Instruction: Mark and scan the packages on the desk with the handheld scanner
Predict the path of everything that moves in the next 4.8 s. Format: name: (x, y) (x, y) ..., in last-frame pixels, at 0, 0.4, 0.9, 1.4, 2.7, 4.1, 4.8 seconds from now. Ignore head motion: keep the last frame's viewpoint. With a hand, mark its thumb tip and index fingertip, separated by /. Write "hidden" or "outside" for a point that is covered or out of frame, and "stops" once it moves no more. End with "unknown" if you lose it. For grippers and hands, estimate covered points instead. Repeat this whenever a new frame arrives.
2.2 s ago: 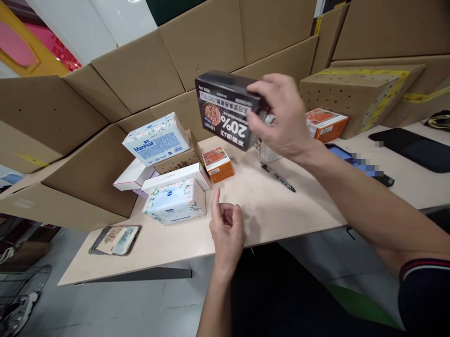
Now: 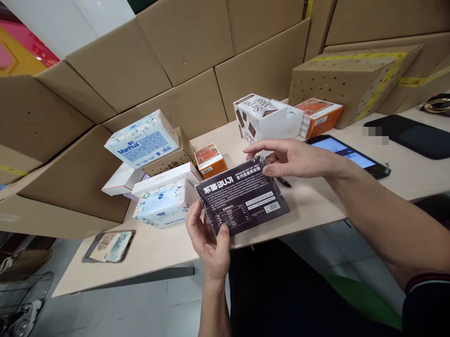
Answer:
black and grey pen: (284, 183) (284, 183) (284, 183) hidden (292, 121) (270, 129) (265, 135)
left hand: (224, 222)/(199, 203) (232, 218)/(187, 200) (233, 219)/(185, 201) (232, 222)/(188, 199) (231, 222)/(190, 198) stops
right hand: (259, 173)/(242, 154) (265, 166)/(249, 154) (258, 155)/(259, 154) unknown

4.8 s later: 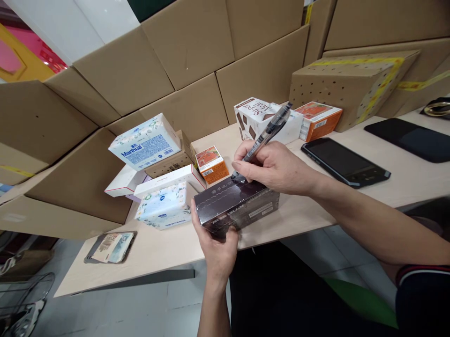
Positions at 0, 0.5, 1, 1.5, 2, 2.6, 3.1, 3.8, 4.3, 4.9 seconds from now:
dark brown shrink-wrapped box: (237, 202) (238, 199) (238, 199) (239, 199) (238, 198) (237, 199) (235, 201) (235, 208) (236, 207) (233, 212)
black and grey pen: (263, 139) (318, 115) (264, 163) (281, 195) stops
black handheld scanner: (345, 162) (345, 162) (345, 162) (345, 162) (338, 162) (322, 168) (314, 182) hidden hidden hidden
left hand: (231, 224)/(194, 200) (231, 223)/(193, 200) (231, 223)/(193, 200) (232, 224)/(194, 200) (230, 223)/(192, 200) (230, 223)/(191, 200) (226, 222)/(186, 203) (241, 218)/(225, 190) (240, 217)/(226, 188) (243, 222)/(221, 194)
right hand: (233, 167)/(241, 173) (267, 123)/(268, 130) (279, 175)/(263, 174) (290, 165)/(292, 145) (317, 172)/(345, 150) (310, 187)/(327, 154) (289, 208)/(312, 162) (265, 215)/(275, 179) (265, 217)/(276, 180) (261, 221)/(271, 182)

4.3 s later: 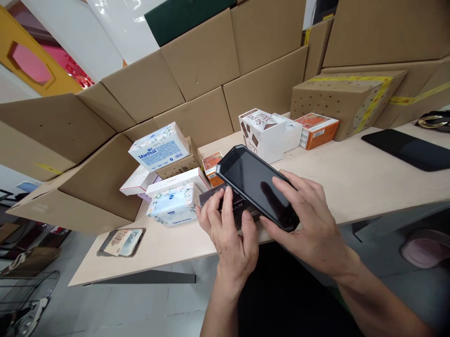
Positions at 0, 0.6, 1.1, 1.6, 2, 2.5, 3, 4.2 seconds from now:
dark brown shrink-wrapped box: (238, 204) (235, 207) (235, 208) (233, 207) (235, 200) (237, 197) (240, 197) (218, 131)
black handheld scanner: (257, 186) (251, 194) (249, 195) (252, 195) (257, 188) (300, 167) (309, 172) hidden
left hand: (242, 213)/(230, 187) (244, 217)/(225, 191) (242, 220)/(228, 193) (243, 216)/(222, 193) (240, 213)/(228, 199) (221, 217)/(195, 200) (228, 214)/(194, 196) (219, 212)/(200, 199)
right hand: (264, 214)/(272, 180) (260, 217)/(268, 182) (261, 217)/(268, 182) (261, 217)/(270, 182) (266, 208)/(277, 172) (303, 183)/(318, 153) (311, 185)/(317, 161) (232, 136)/(233, 115)

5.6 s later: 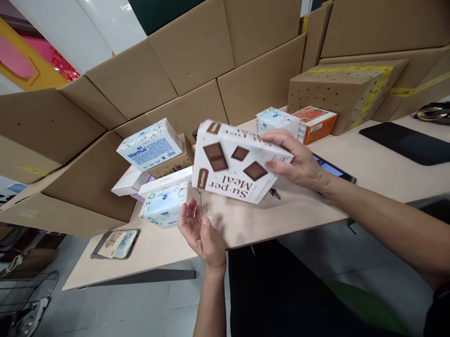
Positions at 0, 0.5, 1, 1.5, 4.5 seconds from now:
white Super Meal box: (239, 164) (251, 177) (250, 177) (256, 195) (244, 196)
left hand: (205, 217)/(185, 205) (212, 205)/(213, 191) (220, 204)/(216, 187) (217, 205)/(208, 191) (203, 213)/(203, 198)
right hand: (265, 164)/(259, 139) (274, 170)/(259, 152) (272, 161)/(265, 130) (269, 161)/(254, 164) (271, 163)/(257, 151)

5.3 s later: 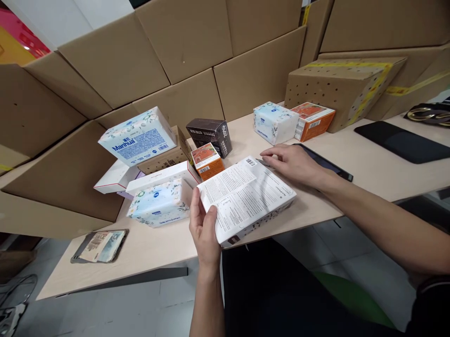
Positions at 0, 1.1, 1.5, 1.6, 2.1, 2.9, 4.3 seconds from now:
black and grey pen: hidden (263, 129) (252, 143) (253, 144) (250, 145) (261, 150) hidden
black handheld scanner: (325, 164) (325, 164) (325, 164) (325, 164) (325, 164) (325, 164) (253, 172)
left hand: (212, 206)/(197, 189) (218, 214)/(232, 210) (218, 215)/(233, 210) (218, 215)/(233, 210) (218, 215)/(233, 210) (217, 214)/(232, 211) (235, 202)/(238, 205)
right hand: (262, 159)/(258, 161) (236, 143)/(237, 152) (233, 159)/(238, 165) (232, 160)/(238, 165) (232, 160)/(238, 167) (264, 163)/(266, 158) (258, 194)/(268, 154)

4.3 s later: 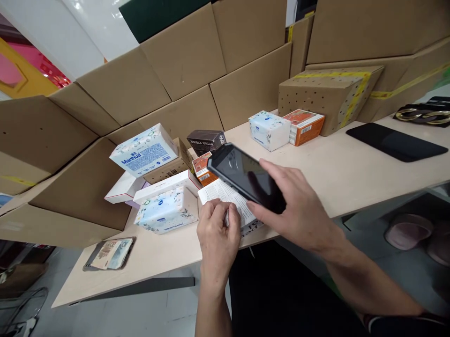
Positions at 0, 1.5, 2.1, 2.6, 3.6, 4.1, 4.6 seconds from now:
black handheld scanner: (247, 178) (237, 186) (238, 186) (240, 187) (303, 168) (309, 169) (309, 169)
white Super Meal box: (236, 202) (229, 208) (230, 208) (230, 209) (245, 197) (242, 199) (220, 175)
left hand: (233, 206)/(236, 209) (231, 209)/(225, 185) (230, 208)/(223, 187) (230, 208)/(221, 189) (231, 211)/(231, 198) (218, 219)/(201, 200) (218, 205)/(189, 189)
right hand: (252, 198)/(258, 161) (244, 203)/(249, 173) (243, 203)/(249, 174) (247, 203)/(250, 174) (301, 180)/(309, 160) (275, 189)/(270, 201) (254, 179)/(247, 172)

